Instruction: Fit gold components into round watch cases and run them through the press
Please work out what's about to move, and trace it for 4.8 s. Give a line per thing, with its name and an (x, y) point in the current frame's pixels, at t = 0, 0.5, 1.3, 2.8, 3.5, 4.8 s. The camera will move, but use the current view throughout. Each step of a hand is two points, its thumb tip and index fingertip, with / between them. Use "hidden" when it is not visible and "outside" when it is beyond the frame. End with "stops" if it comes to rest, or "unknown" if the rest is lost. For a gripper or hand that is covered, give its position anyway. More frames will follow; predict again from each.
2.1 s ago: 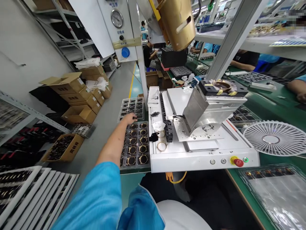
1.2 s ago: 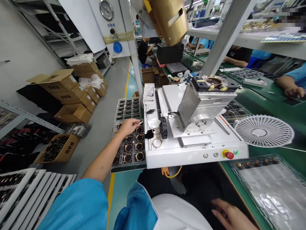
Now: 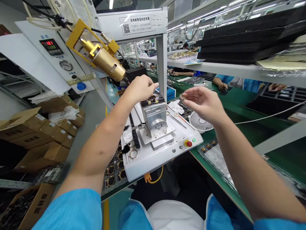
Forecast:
gold watch case: (183, 98) (193, 155) (171, 176) (165, 177) (174, 192) (164, 179)
gold watch case: (137, 101) (150, 97) (148, 92) stops
round black and gold watch display: hidden hidden hidden (173, 161) (172, 161) (174, 175)
left hand: (158, 87)/(153, 93) (156, 113)/(154, 100) (176, 178)/(176, 167) (168, 180)/(171, 164) (179, 200)/(173, 165) (170, 188)/(166, 168)
right hand: (181, 103)/(185, 95) (193, 155)/(193, 140) (173, 191)/(175, 165) (176, 153)/(180, 155) (170, 165)/(170, 159) (172, 174)/(177, 176)

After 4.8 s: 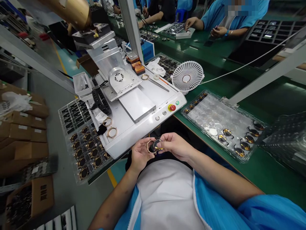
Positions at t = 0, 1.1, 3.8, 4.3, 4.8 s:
gold watch case: (95, 33) (95, 33) (95, 33) (95, 33) (106, 8)
gold watch case: hidden hidden (82, 133) (49, 106) (99, 27)
round black and gold watch display: (157, 144) (151, 150) hidden hidden hidden
left hand: (155, 157)/(149, 140) (157, 157)/(147, 141) (86, 134)/(86, 130) (66, 108)/(61, 99) (111, 42)/(102, 29)
right hand: (155, 145)/(161, 144) (150, 149)/(157, 141) unknown

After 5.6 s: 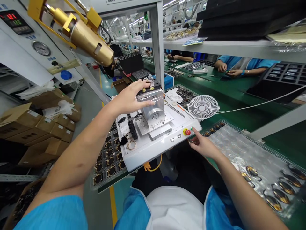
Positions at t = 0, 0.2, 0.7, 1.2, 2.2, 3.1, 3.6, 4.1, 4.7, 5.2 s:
gold watch case: (192, 142) (191, 144) (176, 165) (169, 166) (163, 164) (174, 174) (171, 174) (165, 164) stops
round black and gold watch display: (246, 177) (246, 177) (246, 177) (246, 177) (166, 150) (174, 153) (175, 154) (168, 165) (164, 169) (163, 169)
left hand: (153, 105)/(151, 88) (152, 118)/(149, 103) (176, 170)/(175, 158) (169, 165)/(168, 157) (161, 170)/(166, 152) (179, 190)/(175, 158) (174, 183)/(175, 160) (169, 174)/(163, 156) (170, 178)/(163, 157) (170, 175)/(163, 158)
right hand: (190, 143)/(190, 128) (189, 144)/(190, 129) (175, 178)/(176, 154) (250, 167)/(247, 163) (173, 142)/(175, 144) (173, 150)/(172, 148) (172, 154)/(176, 154) (165, 164)/(173, 162) (166, 166)/(171, 159) (163, 166)/(171, 160)

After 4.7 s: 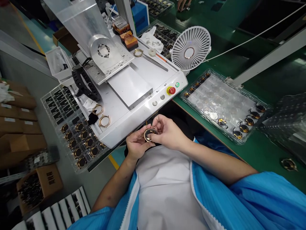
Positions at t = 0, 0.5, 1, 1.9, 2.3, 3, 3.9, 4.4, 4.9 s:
gold watch case: (150, 135) (149, 134) (150, 134) (140, 130) (141, 131) (141, 130) (258, 137) hidden hidden
round black and gold watch display: (151, 135) (150, 135) (150, 133) (145, 128) (145, 129) (145, 129) (255, 137) hidden hidden
left hand: (156, 145)/(144, 127) (154, 143)/(143, 128) (154, 141)/(144, 128) (149, 135)/(130, 119) (148, 135)/(132, 121) (148, 135)/(133, 121) (159, 136)/(158, 127) (83, 134)/(80, 127) (62, 134)/(62, 130)
right hand: (148, 136)/(153, 127) (144, 138)/(154, 128) (143, 136)/(156, 134) (137, 130)/(149, 127) (139, 132)/(148, 131) (141, 132)/(148, 131) (254, 137)/(257, 143) unknown

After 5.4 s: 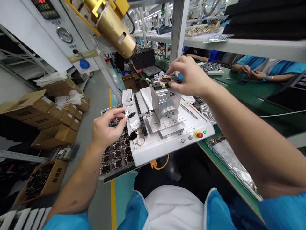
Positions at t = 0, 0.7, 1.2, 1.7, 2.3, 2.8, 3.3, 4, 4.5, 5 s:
gold watch case: (165, 79) (169, 69) (220, 122) (202, 147) (187, 165) (178, 165) (176, 167) (174, 175) (166, 168) (178, 176)
gold watch case: (125, 113) (163, 71) (168, 79) (167, 75) stops
round black and gold watch display: hidden hidden hidden hidden hidden hidden outside (179, 158) (173, 153) (174, 150)
left hand: (126, 119)/(125, 111) (164, 76)/(167, 70) (167, 85)/(166, 86) (161, 116)/(159, 105) (187, 168)/(185, 157) (176, 165)/(175, 158) (176, 167)/(174, 159) (171, 187)/(175, 158) (163, 171)/(169, 154) (185, 191)/(177, 155)
right hand: (168, 85)/(166, 78) (166, 79)/(168, 69) (219, 125)/(220, 120) (199, 146)/(201, 132) (181, 177)/(185, 157) unknown

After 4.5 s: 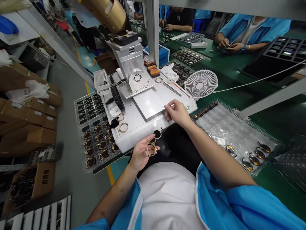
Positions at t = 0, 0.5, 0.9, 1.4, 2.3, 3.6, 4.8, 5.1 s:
gold watch case: (151, 149) (164, 154) (163, 153) (165, 154) (159, 147) (153, 140) (196, 139) hidden
round black and gold watch display: (157, 134) (158, 131) (164, 132) (166, 134) (160, 147) (153, 140) (196, 139) hidden
left hand: (147, 154)/(154, 136) (170, 165)/(161, 135) (169, 166)/(161, 139) (168, 165)/(164, 140) (163, 158)/(154, 140) (157, 146)/(148, 130) (165, 152)/(160, 134) (125, 132)/(124, 127)
right hand: (161, 107)/(168, 108) (159, 136)/(159, 131) (163, 133)/(162, 128) (164, 135)/(167, 136) (159, 148)/(165, 141) (163, 105)/(170, 107) (196, 142)/(201, 145) unknown

